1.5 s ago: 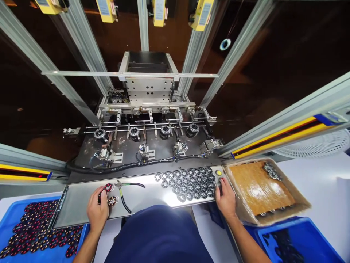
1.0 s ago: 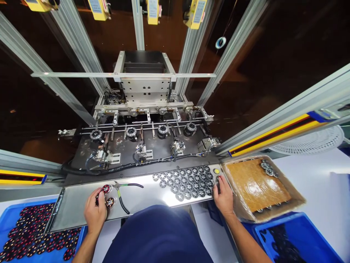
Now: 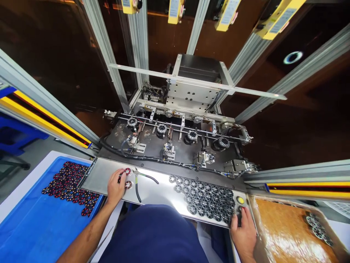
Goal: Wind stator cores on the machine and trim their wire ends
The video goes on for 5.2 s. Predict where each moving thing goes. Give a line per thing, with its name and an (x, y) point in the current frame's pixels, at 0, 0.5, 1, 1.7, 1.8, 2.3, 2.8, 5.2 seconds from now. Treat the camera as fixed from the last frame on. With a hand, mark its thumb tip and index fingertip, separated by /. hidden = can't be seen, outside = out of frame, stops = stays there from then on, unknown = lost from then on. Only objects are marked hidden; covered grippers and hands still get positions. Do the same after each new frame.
left hand: (126, 174)/(125, 170) (126, 174)/(125, 171) (125, 174)/(125, 171) (124, 175)/(125, 172) (124, 175)/(125, 172) (125, 175)/(125, 171) (126, 174)/(124, 171) (110, 177)/(108, 170)
right hand: (234, 215)/(241, 205) (234, 215)/(240, 205) (234, 215)/(241, 206) (235, 215)/(241, 207) (235, 215)/(240, 207) (234, 215)/(241, 206) (234, 215)/(240, 206) (220, 158)/(222, 148)

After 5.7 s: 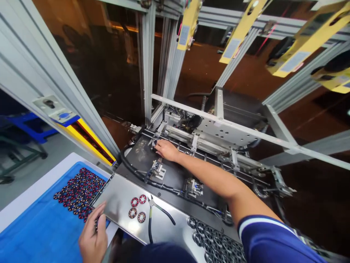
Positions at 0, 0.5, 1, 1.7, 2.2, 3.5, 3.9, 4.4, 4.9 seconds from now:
left hand: (104, 216)/(105, 204) (148, 156)/(149, 148) (157, 153)/(158, 145) (156, 152)/(156, 142) (186, 173)/(186, 161) (181, 172)/(189, 160) (197, 175)/(194, 165) (219, 190)/(223, 179) (215, 190)/(224, 178)
right hand: (154, 152)/(155, 149) (159, 143)/(162, 141) unknown

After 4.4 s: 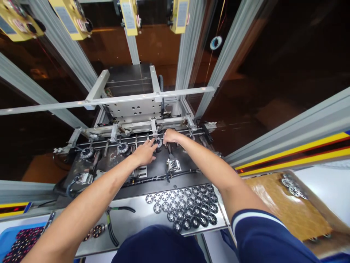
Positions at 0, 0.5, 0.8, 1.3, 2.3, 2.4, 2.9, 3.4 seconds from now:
left hand: (156, 156)/(158, 146) (154, 158)/(159, 145) (152, 159)/(159, 144) (176, 152)/(177, 143) (186, 153)/(193, 141) stops
right hand: (160, 141)/(162, 139) (159, 134)/(161, 133) (156, 139)/(158, 138) (193, 137)/(196, 137) (194, 130)/(197, 130) (195, 133)/(197, 133) stops

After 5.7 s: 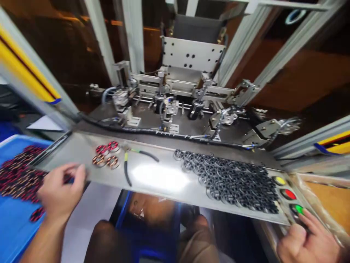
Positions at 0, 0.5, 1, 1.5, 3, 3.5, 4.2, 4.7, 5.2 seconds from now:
copper-wound stator core: (99, 161) (91, 164) outside hidden outside outside outside outside outside
left hand: (79, 171)/(71, 166) (93, 161)/(90, 152) outside unknown
right hand: (292, 225)/(300, 207) (304, 240)/(306, 215) outside unknown

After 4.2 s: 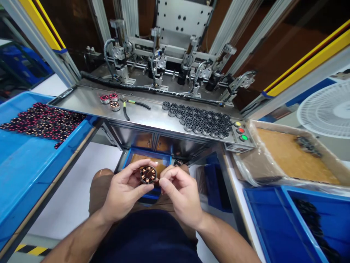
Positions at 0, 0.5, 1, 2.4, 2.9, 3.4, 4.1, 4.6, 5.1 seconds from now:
copper-wound stator core: (148, 175) (152, 178) (145, 183) (145, 189) (145, 192) (146, 190) (146, 197) (144, 195) (150, 198)
left hand: (151, 186)/(149, 164) (156, 186)/(150, 167) (150, 190)/(147, 173) (147, 195)/(147, 176) (146, 199)/(147, 178) (146, 193)/(147, 178) (152, 211)/(154, 184) (152, 204)/(152, 180) (153, 215)/(159, 185)
right hand: (159, 180)/(163, 187) (163, 185)/(164, 186) (164, 177)/(163, 178) (159, 191)/(161, 187) (162, 188)/(165, 196) (166, 185)/(169, 194) (164, 201)/(160, 200) (163, 210)/(165, 196) (158, 215)/(155, 216)

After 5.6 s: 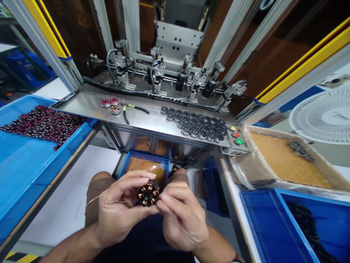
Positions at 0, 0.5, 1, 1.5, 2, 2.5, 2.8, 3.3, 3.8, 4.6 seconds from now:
copper-wound stator core: (148, 194) (150, 184) (151, 182) (150, 191) (150, 189) (152, 194) (151, 196) (149, 197) (148, 191) (141, 194)
left hand: (157, 207)/(148, 181) (153, 209)/(149, 169) (139, 191)/(153, 174) (134, 210)/(137, 177) (146, 202)/(148, 184) (150, 204)/(145, 183) (146, 205)/(146, 186) (134, 211)/(143, 182) (146, 203)/(153, 179) (125, 224)/(130, 188)
right hand: (165, 203)/(161, 197) (164, 187)/(160, 192) (164, 187)/(161, 191) (163, 191)/(161, 197) (165, 191)/(161, 197) (161, 184)/(162, 196) (160, 184)/(161, 196) (161, 200)/(158, 202) (161, 212)/(164, 190) (158, 189)/(152, 194)

